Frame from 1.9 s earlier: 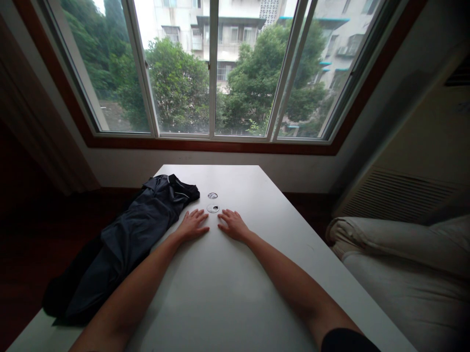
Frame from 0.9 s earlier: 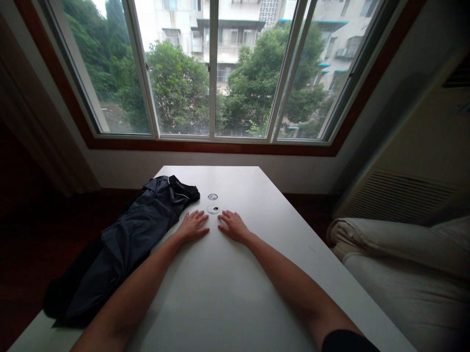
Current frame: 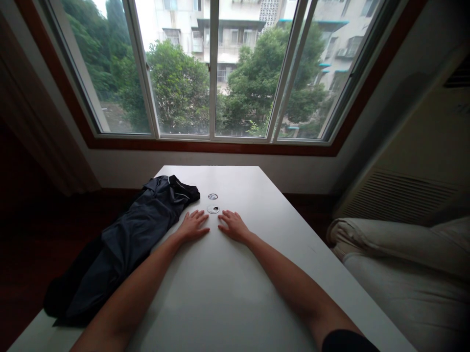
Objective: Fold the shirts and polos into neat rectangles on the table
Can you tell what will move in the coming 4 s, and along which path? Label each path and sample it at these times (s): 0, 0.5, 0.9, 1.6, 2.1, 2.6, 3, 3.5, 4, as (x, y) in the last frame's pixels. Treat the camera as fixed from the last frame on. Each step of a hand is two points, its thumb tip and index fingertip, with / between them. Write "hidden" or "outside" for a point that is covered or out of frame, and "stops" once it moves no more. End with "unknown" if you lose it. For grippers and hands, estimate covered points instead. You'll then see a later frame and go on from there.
navy polo shirt with white trim: (128, 241) (128, 241) (134, 227) (157, 229) (189, 253) (184, 250) (177, 238) (171, 235) (192, 229)
left hand: (209, 230)/(209, 217) (208, 228)/(208, 217) (192, 200)/(190, 191) (240, 242)/(240, 243) (209, 210)/(209, 203) (196, 199)/(196, 196) (191, 180)/(190, 181) (194, 179)/(184, 180) (175, 201)/(176, 201)

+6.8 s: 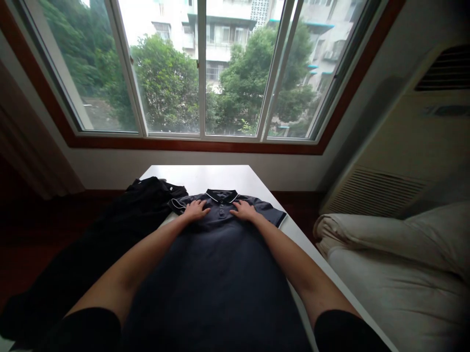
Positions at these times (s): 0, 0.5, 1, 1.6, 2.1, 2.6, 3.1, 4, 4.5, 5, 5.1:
navy polo shirt with white trim: (217, 269) (218, 259) (218, 255) (222, 256) (224, 254) (224, 251) (225, 257) (223, 256) stops
left hand: (210, 211)/(207, 203) (202, 199)/(202, 196) (170, 188)/(172, 190) (177, 205)/(180, 201) (203, 225)/(209, 220) (218, 319)/(236, 282) (257, 334)/(272, 301) (268, 313)/(276, 307) (265, 325)/(277, 298) stops
right hand: (230, 212)/(233, 204) (230, 205)/(232, 198) (242, 201)/(243, 197) (259, 205)/(261, 200) (252, 213)/(251, 206) (248, 245)/(244, 233) (277, 208)/(278, 207) (266, 200)/(267, 200) (269, 199)/(270, 197) (254, 197)/(257, 197) (246, 200)/(250, 204)

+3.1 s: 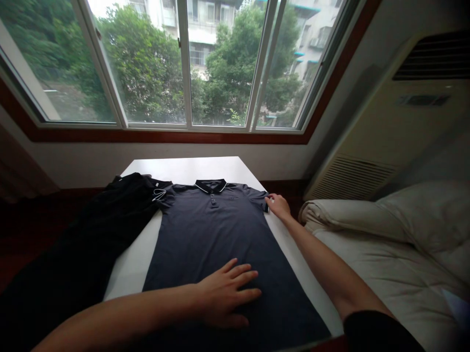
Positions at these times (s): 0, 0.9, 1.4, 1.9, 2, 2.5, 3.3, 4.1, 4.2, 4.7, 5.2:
left hand: (250, 329)/(264, 293) (260, 305)/(267, 297) (257, 317)/(268, 289) stops
right hand: (266, 198)/(268, 197) (256, 190)/(257, 190) (259, 189)/(260, 187) (244, 188)/(247, 188) (236, 192)/(240, 195) (243, 193)/(247, 193) (242, 188)/(244, 185) (230, 192)/(238, 186) (230, 192)/(236, 187) (230, 190)/(234, 187) (225, 191)/(228, 186)

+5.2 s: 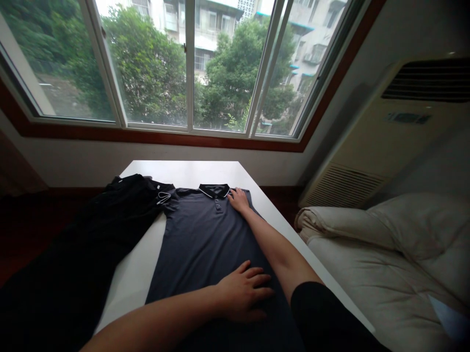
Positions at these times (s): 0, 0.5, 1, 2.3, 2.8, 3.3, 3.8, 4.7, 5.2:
right hand: (228, 195)/(231, 190) (236, 202)/(242, 197) (259, 191)/(256, 191) (257, 208)/(259, 205) (253, 210)/(250, 212) (237, 204)/(240, 197) stops

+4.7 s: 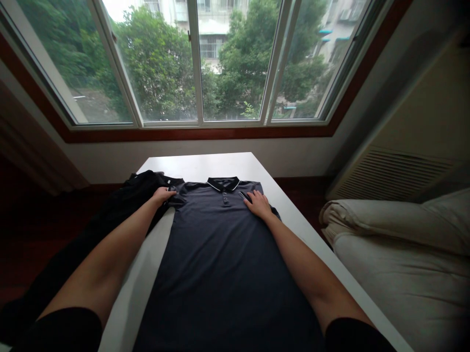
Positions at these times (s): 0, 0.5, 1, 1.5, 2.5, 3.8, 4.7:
navy polo shirt with white trim: (223, 254) (223, 254) (223, 254) (223, 252) (224, 249) (210, 251) (210, 242)
right hand: (245, 200)/(248, 193) (245, 200)/(248, 193) (245, 200)/(248, 193) (245, 200)/(248, 193) (257, 188)/(257, 186) (236, 174)/(233, 173) (219, 194)/(221, 187)

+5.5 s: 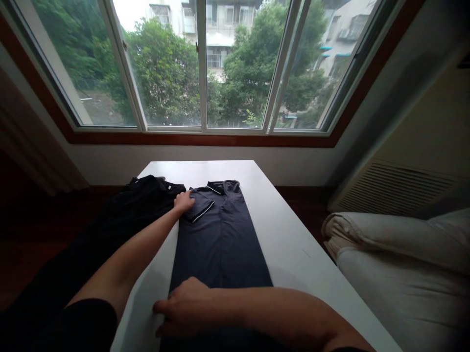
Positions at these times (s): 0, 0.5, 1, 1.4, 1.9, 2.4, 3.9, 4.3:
navy polo shirt with white trim: (217, 252) (218, 252) (229, 252) (230, 249) (230, 256) (230, 252) (229, 248) (229, 248)
left hand: (192, 199)/(190, 193) (194, 198)/(194, 190) (202, 186)/(201, 187) (210, 186)/(208, 185) (218, 198)/(219, 193) (224, 206)/(220, 196) (228, 215)/(227, 201) (227, 239)/(233, 223)
right hand: (152, 344)/(155, 316) outside/(173, 342) (214, 345)/(211, 333) (220, 344)/(209, 336) (233, 345)/(223, 335) (238, 299)/(232, 292) (223, 343)/(206, 313) (279, 299)/(263, 283)

